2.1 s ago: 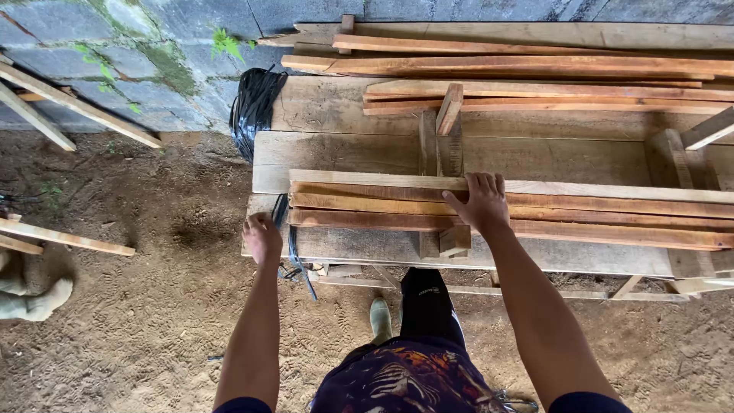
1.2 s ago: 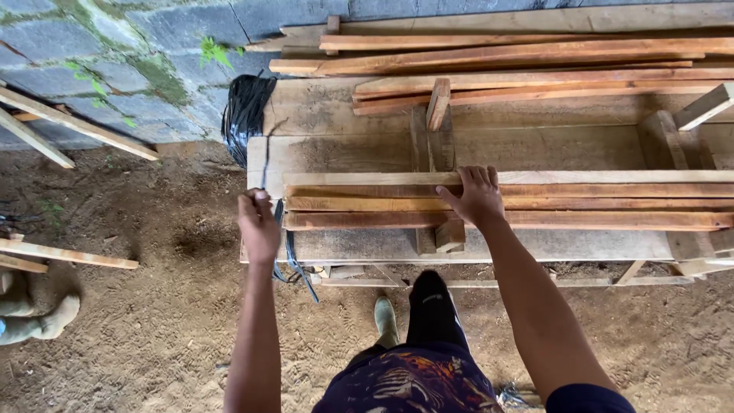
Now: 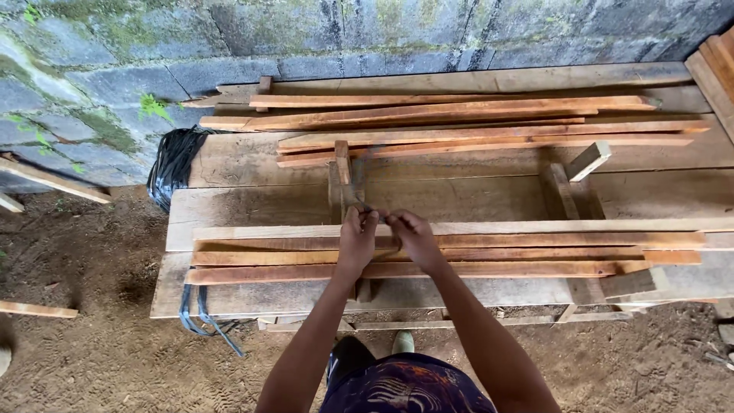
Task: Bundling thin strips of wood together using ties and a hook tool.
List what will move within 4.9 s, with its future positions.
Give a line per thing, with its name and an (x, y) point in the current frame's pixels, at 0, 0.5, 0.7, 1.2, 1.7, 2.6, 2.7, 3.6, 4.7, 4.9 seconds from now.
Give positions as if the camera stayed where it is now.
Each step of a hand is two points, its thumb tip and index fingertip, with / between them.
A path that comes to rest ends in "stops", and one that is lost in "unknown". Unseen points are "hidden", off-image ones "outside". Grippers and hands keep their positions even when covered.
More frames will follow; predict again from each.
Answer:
black plastic tie strip: (376, 215) (409, 212) (430, 227) (432, 213) (431, 219) (391, 232) (391, 230) (398, 252) (382, 238) (383, 238)
left hand: (374, 210)/(376, 207) (360, 205)/(362, 210) (385, 218)/(385, 224) (407, 273)/(407, 279) (402, 282)/(394, 282) (381, 295)/(391, 282) (385, 294)/(395, 286) (385, 310)/(397, 305) (372, 201)/(376, 193) (376, 212)/(382, 198)
right hand: (392, 217)/(383, 219) (467, 224)/(469, 223) (441, 235)/(445, 208) (409, 207)/(410, 199) (403, 217)/(399, 220) (385, 231)/(385, 223) (390, 241)/(387, 234) (402, 297)/(394, 294) (390, 205)/(383, 207) (395, 201)/(386, 207)

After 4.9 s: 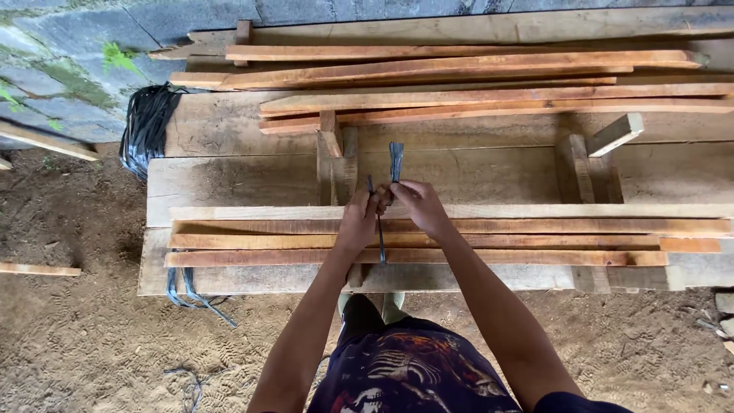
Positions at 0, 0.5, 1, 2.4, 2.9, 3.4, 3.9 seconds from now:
left hand: (373, 195)/(381, 180) (387, 190)/(384, 191) (396, 202)/(394, 201) (380, 197)/(383, 201) (374, 202)/(373, 206) (376, 200)/(373, 205) (360, 174)/(371, 182)
right hand: (395, 184)/(385, 190) (393, 189)/(388, 185) (405, 181)/(400, 183) (391, 200)/(393, 197) (391, 179)/(401, 181) (386, 170)/(396, 166) (386, 153)/(378, 161)

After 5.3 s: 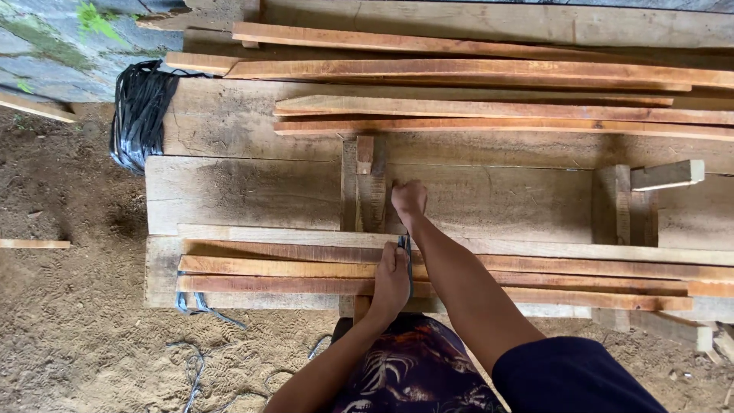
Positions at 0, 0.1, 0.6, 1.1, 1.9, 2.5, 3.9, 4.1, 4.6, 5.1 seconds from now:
black plastic tie strip: (407, 250) (409, 250) (416, 260) (416, 253) (421, 251) (418, 256) (422, 261) (423, 264) (420, 256) (414, 250)
left hand: (395, 246)/(405, 262) (399, 243)/(406, 259) (409, 231)/(416, 243) (402, 245)/(411, 256) (415, 241)/(424, 257) (408, 250)/(421, 264) (412, 251)/(425, 265) (409, 251)/(422, 264) (412, 240)/(416, 256) (406, 231)/(405, 238)
right hand: (395, 183)/(399, 197) (399, 181)/(400, 195) (424, 193)/(420, 203) (426, 185)/(434, 194) (404, 192)/(409, 206) (414, 187)/(414, 203) (410, 191)/(412, 206) (407, 194)/(411, 208) (405, 198)/(408, 206) (433, 185)/(434, 201)

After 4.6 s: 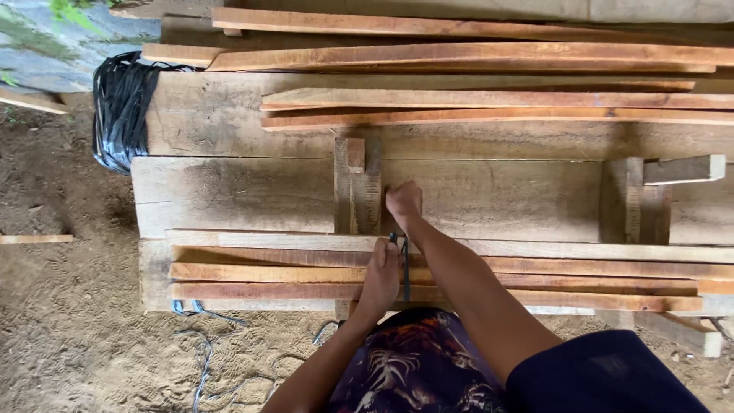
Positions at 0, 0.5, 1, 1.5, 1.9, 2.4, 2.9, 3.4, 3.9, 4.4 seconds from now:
left hand: (391, 240)/(395, 256) (390, 226)/(390, 233) (375, 195)/(381, 201) (388, 219)/(384, 227) (400, 218)/(399, 225) (407, 229)/(403, 226) (412, 240)/(406, 233) (404, 238)/(404, 235) (405, 232)/(402, 231) (402, 242)/(403, 227)
right hand: (391, 190)/(395, 198) (419, 177)/(420, 194) (414, 261)/(405, 238) (410, 257)/(403, 238) (409, 258)/(401, 240) (438, 258)/(420, 250) (429, 252)/(435, 231) (411, 223)/(411, 205) (411, 250)/(408, 241) (412, 246)/(407, 239)

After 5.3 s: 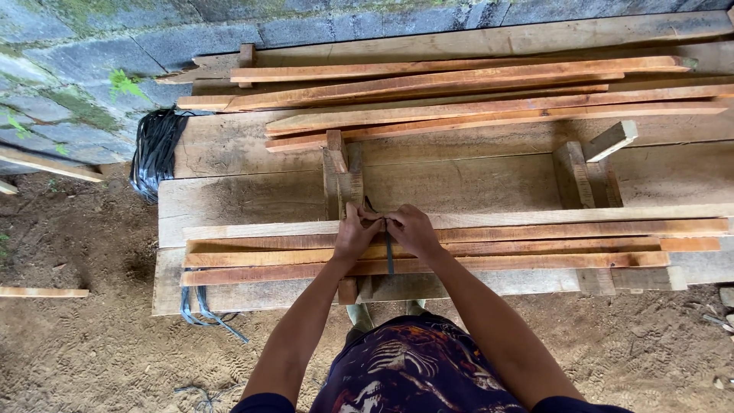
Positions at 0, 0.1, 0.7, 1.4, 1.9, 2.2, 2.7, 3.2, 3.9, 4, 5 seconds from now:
left hand: (387, 221)/(366, 215) (386, 220)/(367, 214) (386, 220)/(382, 216) (391, 223)/(388, 220) (386, 222)/(384, 223) (385, 223)/(382, 231) (386, 224)/(382, 232) (373, 214)/(377, 211) (317, 217)/(306, 215) (319, 217)/(306, 215) (323, 244)/(306, 215)
right hand: (387, 218)/(387, 217) (388, 217)/(389, 216) (390, 219)/(396, 222) (392, 220)/(399, 218) (389, 196)/(397, 192) (390, 193)/(391, 187) (386, 200)/(390, 200) (397, 197)/(409, 195) (418, 207)/(429, 213) (420, 208)/(431, 213) (408, 225)/(421, 200)

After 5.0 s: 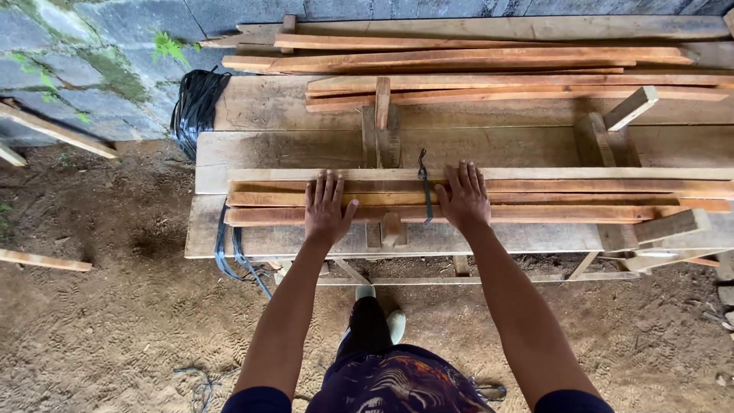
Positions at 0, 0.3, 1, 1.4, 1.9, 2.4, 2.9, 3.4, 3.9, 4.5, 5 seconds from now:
black plastic tie strip: (220, 251) (220, 251) (220, 251) (223, 246) (223, 238) (237, 256) (254, 270) (348, 229) (403, 168) (450, 138) (531, 122)
left hand: (356, 201)/(340, 175) (360, 204)/(340, 177) (264, 238)/(257, 235) (242, 242)/(237, 245) (225, 232)/(227, 234) (221, 238)/(231, 242) (214, 235)/(224, 237) (341, 210)/(332, 189) (369, 154)/(378, 151) (372, 128)/(385, 128) (507, 145)/(504, 147)
right hand: (436, 187)/(449, 165) (432, 191)/(448, 165) (430, 184)/(449, 163) (431, 185)/(450, 162) (431, 186)/(450, 163) (430, 186)/(448, 164) (429, 182)/(447, 161) (397, 208)/(393, 196) (413, 186)/(408, 186) (492, 169)/(489, 170) (527, 154)/(517, 152)

